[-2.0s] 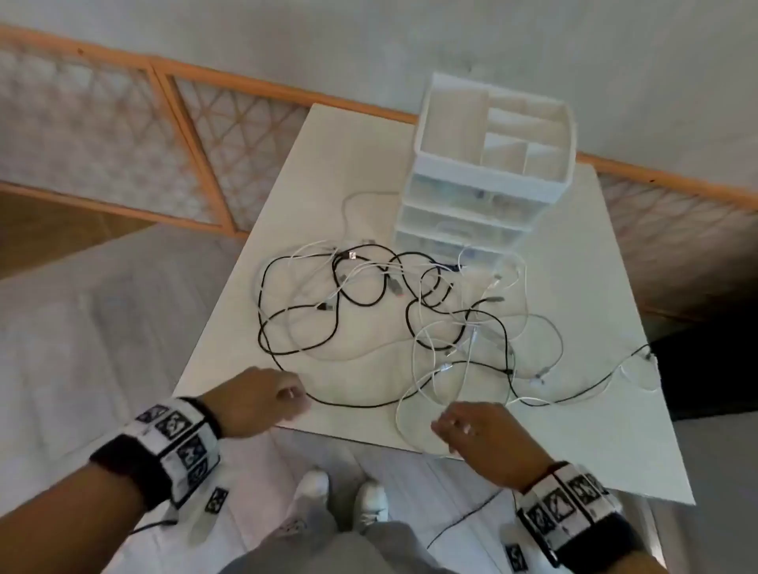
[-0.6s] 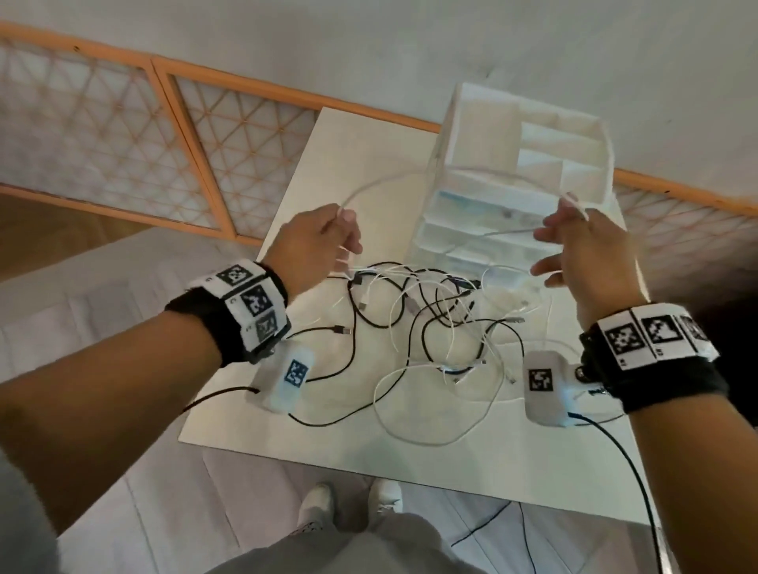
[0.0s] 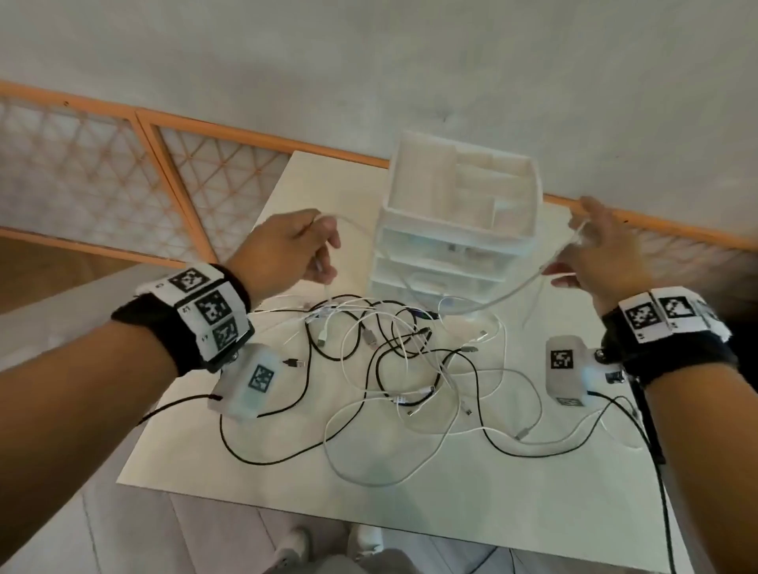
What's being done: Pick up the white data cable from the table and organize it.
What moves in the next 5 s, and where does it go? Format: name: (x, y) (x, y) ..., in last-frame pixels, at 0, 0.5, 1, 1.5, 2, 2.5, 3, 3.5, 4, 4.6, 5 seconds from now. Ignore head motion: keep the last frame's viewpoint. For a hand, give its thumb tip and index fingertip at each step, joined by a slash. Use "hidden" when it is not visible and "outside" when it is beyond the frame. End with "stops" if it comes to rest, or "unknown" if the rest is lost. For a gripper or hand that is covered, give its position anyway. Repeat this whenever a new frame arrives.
bunch of white data cables: (438, 302) (452, 287) (451, 280) (516, 205) (456, 317) (407, 366) (472, 253) (434, 256) (554, 208) (519, 138) (546, 103)
left hand: (328, 219)/(334, 247) (413, 252)/(413, 269) (374, 299)/(364, 315) (351, 291)/(337, 328) (360, 282)/(359, 310) (389, 378)/(381, 389) (383, 313)/(368, 347) (376, 199)/(350, 221) (480, 313)/(451, 343) (406, 279)/(387, 300) (423, 248)/(420, 282)
right hand: (555, 250)/(573, 202) (480, 290)/(503, 234) (539, 257)/(545, 284) (708, 66)/(661, 101) (527, 345)/(524, 328) (384, 432)/(371, 431) (554, 225)/(561, 225) (511, 331)/(502, 358) (708, 24)/(653, 26) (697, 71)/(664, 69) (674, 123)/(660, 108)

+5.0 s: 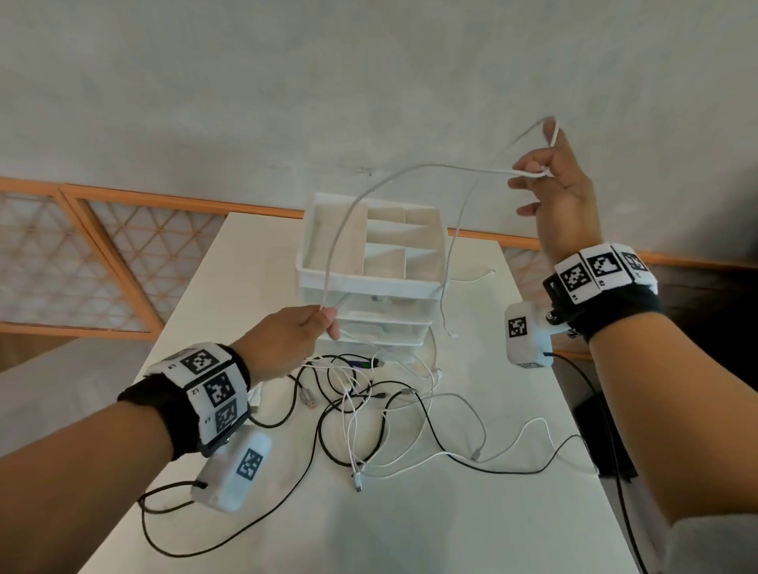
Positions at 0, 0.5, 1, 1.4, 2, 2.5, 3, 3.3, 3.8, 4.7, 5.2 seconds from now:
bunch of white data cables: (420, 167) (434, 216) (382, 329) (402, 346) (339, 381) (335, 387) (369, 398) (357, 341) (332, 276) (351, 314) (394, 254)
left hand: (330, 306)/(334, 339) (323, 341)/(331, 366) (325, 298)/(337, 332) (327, 362)/(330, 389) (274, 400)/(261, 416) (308, 439)/(282, 449) (317, 425)/(312, 435) (292, 360)/(287, 390) (314, 294)/(335, 321) (324, 344)/(294, 384) (306, 297)/(291, 313)
right hand: (529, 178)/(513, 167) (508, 199)/(576, 140) (450, 325)/(458, 264) (458, 327)/(459, 332) (349, 479)/(354, 452) (368, 383)/(368, 384) (408, 408)/(406, 405) (388, 331)/(385, 335) (368, 263)/(360, 249) (460, 199)/(452, 203) (518, 272)/(494, 299)

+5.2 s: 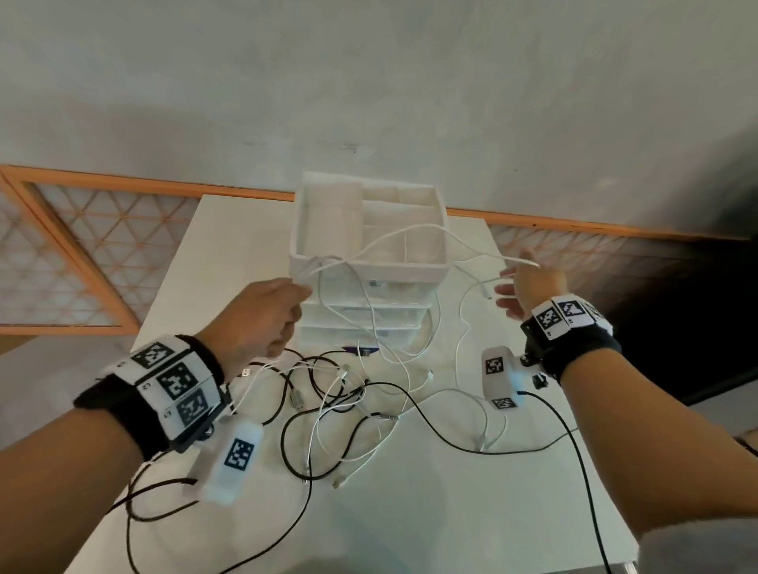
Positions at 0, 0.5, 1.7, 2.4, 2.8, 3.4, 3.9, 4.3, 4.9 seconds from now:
bunch of white data cables: (397, 237) (381, 272) (372, 335) (319, 392) (315, 390) (334, 381) (335, 365) (306, 335) (374, 307)
left hand: (308, 287)/(295, 305) (336, 323)/(323, 355) (324, 364)/(274, 394) (320, 404)/(311, 392) (327, 413)/(316, 389) (323, 389)/(316, 399) (271, 375)/(266, 401) (267, 343)/(267, 370) (346, 328)/(360, 341)
right hand: (519, 251)/(495, 280) (568, 102)/(515, 127) (443, 322)/(444, 297) (324, 401)/(327, 410) (314, 400)/(323, 412) (328, 397)/(330, 397) (365, 412)/(353, 388) (346, 364)/(340, 364) (429, 246)/(421, 244)

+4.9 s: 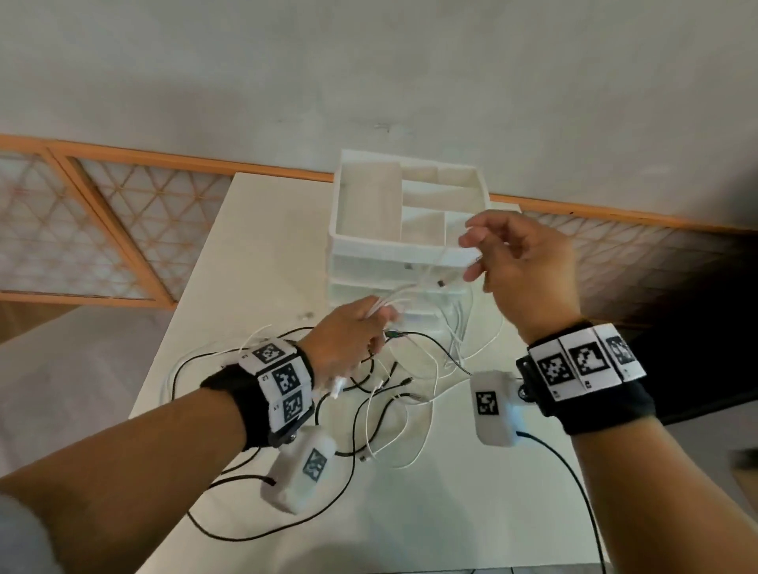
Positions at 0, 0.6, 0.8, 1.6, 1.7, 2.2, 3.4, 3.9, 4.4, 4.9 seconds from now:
bunch of white data cables: (415, 290) (404, 275) (406, 291) (401, 316) (399, 315) (394, 343) (382, 330) (388, 312) (409, 328) (400, 296)
left hand: (384, 310)/(397, 323) (385, 281)/(391, 299) (371, 313)/(342, 337) (342, 328)/(355, 336) (360, 332)/(371, 343) (335, 360)/(338, 380) (325, 339)/(331, 358) (380, 318)/(380, 335) (335, 301)/(351, 329) (305, 254)/(325, 275)
right hand: (477, 228)/(469, 225) (405, 292)/(423, 318) (495, 224)/(494, 252) (494, 311)/(491, 283) (447, 316)/(440, 270) (445, 348)/(445, 340) (393, 386)/(393, 392) (369, 349)/(370, 366) (478, 317)/(469, 321) (528, 286)/(525, 308)

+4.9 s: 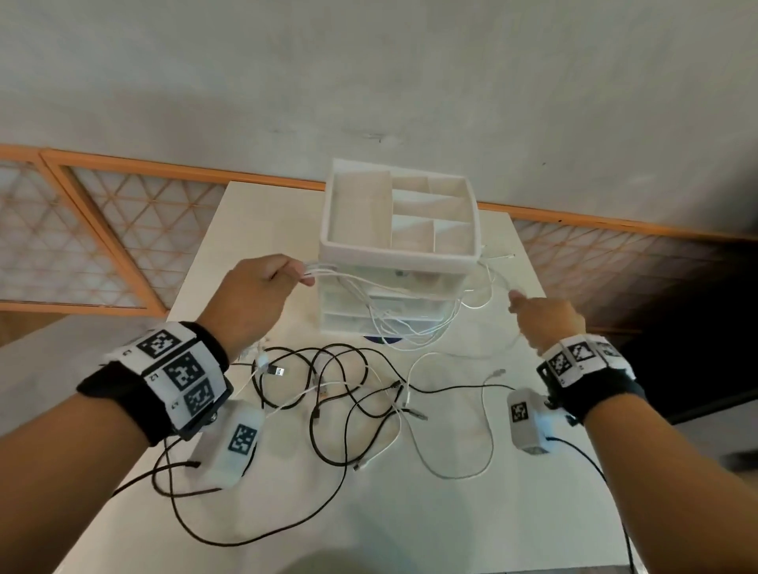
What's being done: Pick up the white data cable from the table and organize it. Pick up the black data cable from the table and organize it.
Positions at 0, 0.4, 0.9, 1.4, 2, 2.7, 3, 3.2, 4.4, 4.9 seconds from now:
bunch of white data cables: (391, 302) (415, 331) (392, 352) (387, 360) (354, 333) (360, 345) (368, 344) (366, 344) (387, 307) (356, 336)
thin black data cable: (462, 387) (462, 387) (462, 387) (462, 387) (462, 387) (462, 387) (462, 387) (431, 421) (384, 307) (341, 338)
left hand: (297, 261)/(316, 282) (341, 316)/(353, 317) (384, 352)/(394, 346) (316, 381)/(308, 391) (279, 366)/(290, 382) (294, 372)/(287, 393) (312, 364)/(283, 384) (305, 354)/(302, 380) (371, 338)/(394, 319) (343, 341)/(344, 344)
right hand: (516, 292)/(514, 314) (556, 204)/(542, 186) (379, 380)/(383, 369) (463, 356)/(457, 311) (373, 377)/(378, 326) (342, 379)/(338, 370) (349, 385)/(336, 379) (363, 379)/(352, 382) (398, 300)/(411, 305) (343, 345)/(351, 337)

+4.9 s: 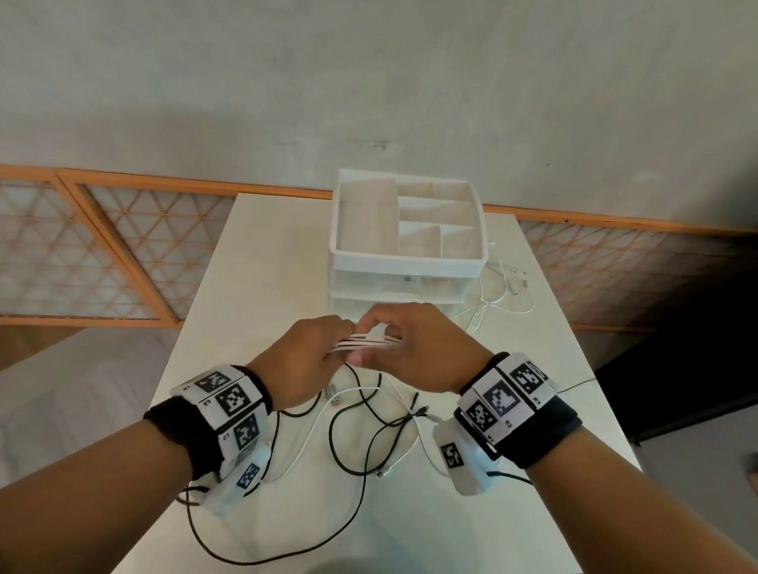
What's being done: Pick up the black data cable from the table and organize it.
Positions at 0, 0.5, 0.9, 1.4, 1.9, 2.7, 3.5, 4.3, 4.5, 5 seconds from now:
bunch of white data cables: (367, 342) (349, 342) (361, 355) (364, 355) (352, 360) (362, 369) (428, 279) (437, 252) (426, 250) (431, 287)
thin black data cable: hidden (293, 365) hidden hidden hidden hidden (444, 281) (474, 242) (463, 251) (452, 289)
left hand: (354, 348)/(356, 350) (344, 358)/(362, 314) (361, 374)/(372, 354) (359, 382)/(367, 353) (361, 371)/(330, 378) (363, 416)/(356, 371) (355, 288)/(327, 324) (338, 209)/(330, 258) (319, 146)/(317, 201) (411, 238)/(395, 281)
right hand: (355, 351)/(363, 343) (360, 338)/(360, 357) (344, 359)/(339, 344) (353, 368)/(364, 362) (372, 357)/(370, 369) (367, 369)/(361, 360) (510, 267)/(523, 298) (526, 289)/(529, 293) (548, 321)/(551, 331) (447, 303)/(447, 240)

